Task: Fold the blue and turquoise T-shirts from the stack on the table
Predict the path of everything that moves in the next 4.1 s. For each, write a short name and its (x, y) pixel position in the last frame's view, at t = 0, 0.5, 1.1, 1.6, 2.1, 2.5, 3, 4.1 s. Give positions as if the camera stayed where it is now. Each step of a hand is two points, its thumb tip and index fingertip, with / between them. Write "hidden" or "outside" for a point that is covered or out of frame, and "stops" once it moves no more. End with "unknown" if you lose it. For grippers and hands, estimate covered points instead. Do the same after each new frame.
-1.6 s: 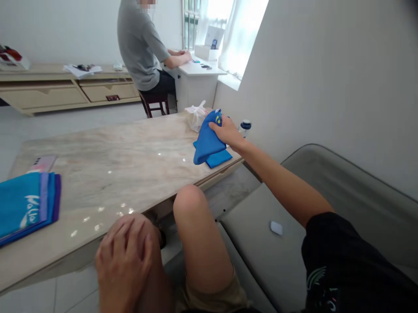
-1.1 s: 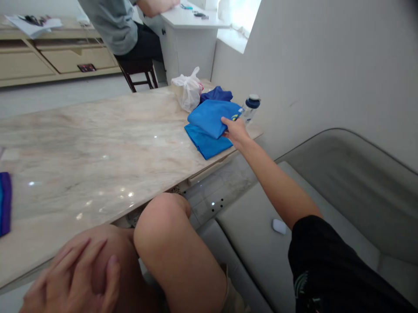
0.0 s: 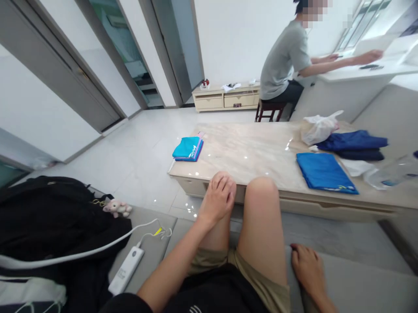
left hand: (232, 193)/(235, 181) (218, 215)/(205, 193) (218, 211)/(203, 193) (217, 212)/(202, 194) (217, 212)/(202, 194) (217, 212)/(202, 194) (215, 211)/(200, 194) (211, 210)/(198, 194)
right hand: (294, 254)/(289, 252) (268, 208)/(276, 199) (256, 217)/(278, 203) (256, 217)/(278, 203) (253, 217)/(273, 202) unknown

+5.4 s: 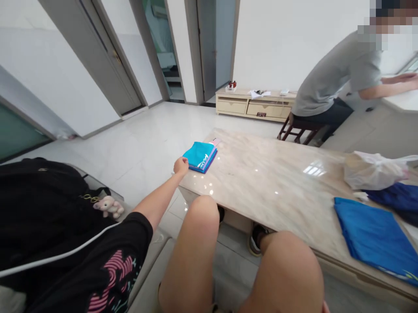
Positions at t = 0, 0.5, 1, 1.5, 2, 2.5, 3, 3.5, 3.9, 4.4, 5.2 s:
turquoise T-shirt with logos: (199, 155) (200, 153) (210, 146) (258, 168) (260, 182) (256, 185) (266, 165) (258, 185) (267, 176) (265, 188) (266, 194)
left hand: (187, 161)/(188, 161) (194, 160)/(195, 161) (212, 139)/(210, 142) (249, 135)/(247, 139) (238, 161)/(236, 159) (248, 189)/(241, 182) (236, 145)/(236, 147) (229, 173)/(227, 172) (225, 157)/(225, 157) (250, 192)/(250, 183) (249, 205)/(252, 201)

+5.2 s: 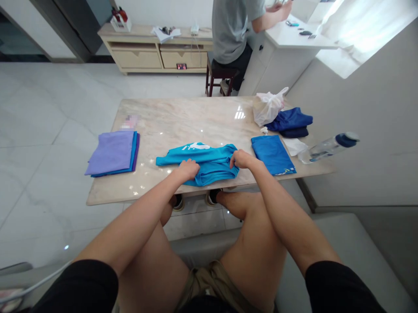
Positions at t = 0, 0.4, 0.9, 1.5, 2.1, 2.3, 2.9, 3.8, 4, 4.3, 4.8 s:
turquoise T-shirt with logos: (206, 163) (205, 165) (205, 163) (205, 164) (202, 164) (199, 161) (183, 161) (187, 153) (182, 154) (170, 155) (175, 150)
left hand: (195, 181)/(196, 175) (196, 189)/(198, 176) (192, 189)/(195, 177) (190, 181)/(190, 172) (190, 176)/(189, 167) (186, 158)/(190, 142) (183, 139)/(183, 143) (175, 137)/(184, 138) (169, 133)/(178, 133) unknown
right hand: (233, 165)/(231, 166) (234, 164)/(227, 165) (233, 158)/(242, 157) (231, 161)/(240, 166) (231, 152)/(229, 148) (214, 141)/(207, 136) (197, 156)/(198, 150) (230, 122)/(220, 127) (215, 138)/(206, 148) (207, 153)/(206, 157) (214, 126)/(213, 131)

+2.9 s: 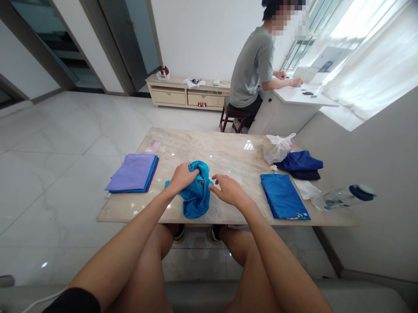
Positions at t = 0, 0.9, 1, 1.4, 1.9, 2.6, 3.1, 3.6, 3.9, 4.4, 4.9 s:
turquoise T-shirt with logos: (197, 190) (202, 184) (199, 186) (186, 183) (193, 181) (199, 189) (199, 198) (204, 211) (212, 203) (205, 192) (204, 214)
right hand: (209, 186)/(211, 180) (243, 161)/(234, 163) (230, 175)/(219, 182) (220, 186)/(218, 189) (229, 162)/(227, 166) (248, 160)/(245, 159) (236, 177)/(232, 177) (227, 204)/(225, 203) (247, 181)/(242, 175) (264, 164)/(261, 167) (376, 175)/(342, 172)

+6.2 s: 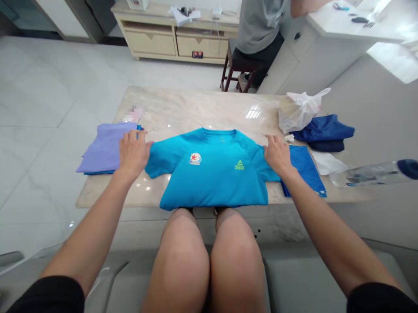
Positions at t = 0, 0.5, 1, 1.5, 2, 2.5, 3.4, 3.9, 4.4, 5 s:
turquoise T-shirt with logos: (214, 170) (209, 180) (208, 172) (206, 164) (204, 162) (205, 170) (204, 168) (203, 177) stops
left hand: (153, 141)/(148, 135) (175, 174)/(168, 161) (184, 155)/(177, 144) unknown
right hand: (263, 144)/(263, 138) (243, 170)/(245, 158) (232, 157)/(236, 147) (228, 131)/(233, 122) (227, 160)/(230, 146) (228, 182)/(235, 168) (226, 140)/(232, 130) (222, 179)/(226, 165) (262, 149)/(268, 146) (261, 160)/(267, 158)

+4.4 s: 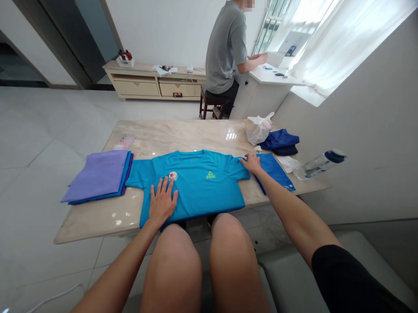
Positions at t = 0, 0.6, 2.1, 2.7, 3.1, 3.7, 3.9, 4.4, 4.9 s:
turquoise T-shirt with logos: (191, 184) (193, 184) (189, 185) (195, 182) (195, 182) (197, 183) (198, 183) (202, 184) (207, 183)
left hand: (176, 191)/(173, 178) (176, 189)/(173, 177) (177, 189)/(173, 178) (181, 183)/(177, 172) (180, 186)/(177, 175) (147, 169)/(139, 171) (145, 165)/(140, 164) (140, 165)/(128, 161) (179, 163)/(176, 152)
right hand: (240, 159)/(245, 157) (240, 168)/(244, 165) (226, 169)/(221, 166) (219, 183)/(217, 171) (219, 181)/(218, 170) (212, 176)/(212, 165) (216, 175)/(214, 165) (236, 172)/(235, 166) (236, 173)/(235, 166)

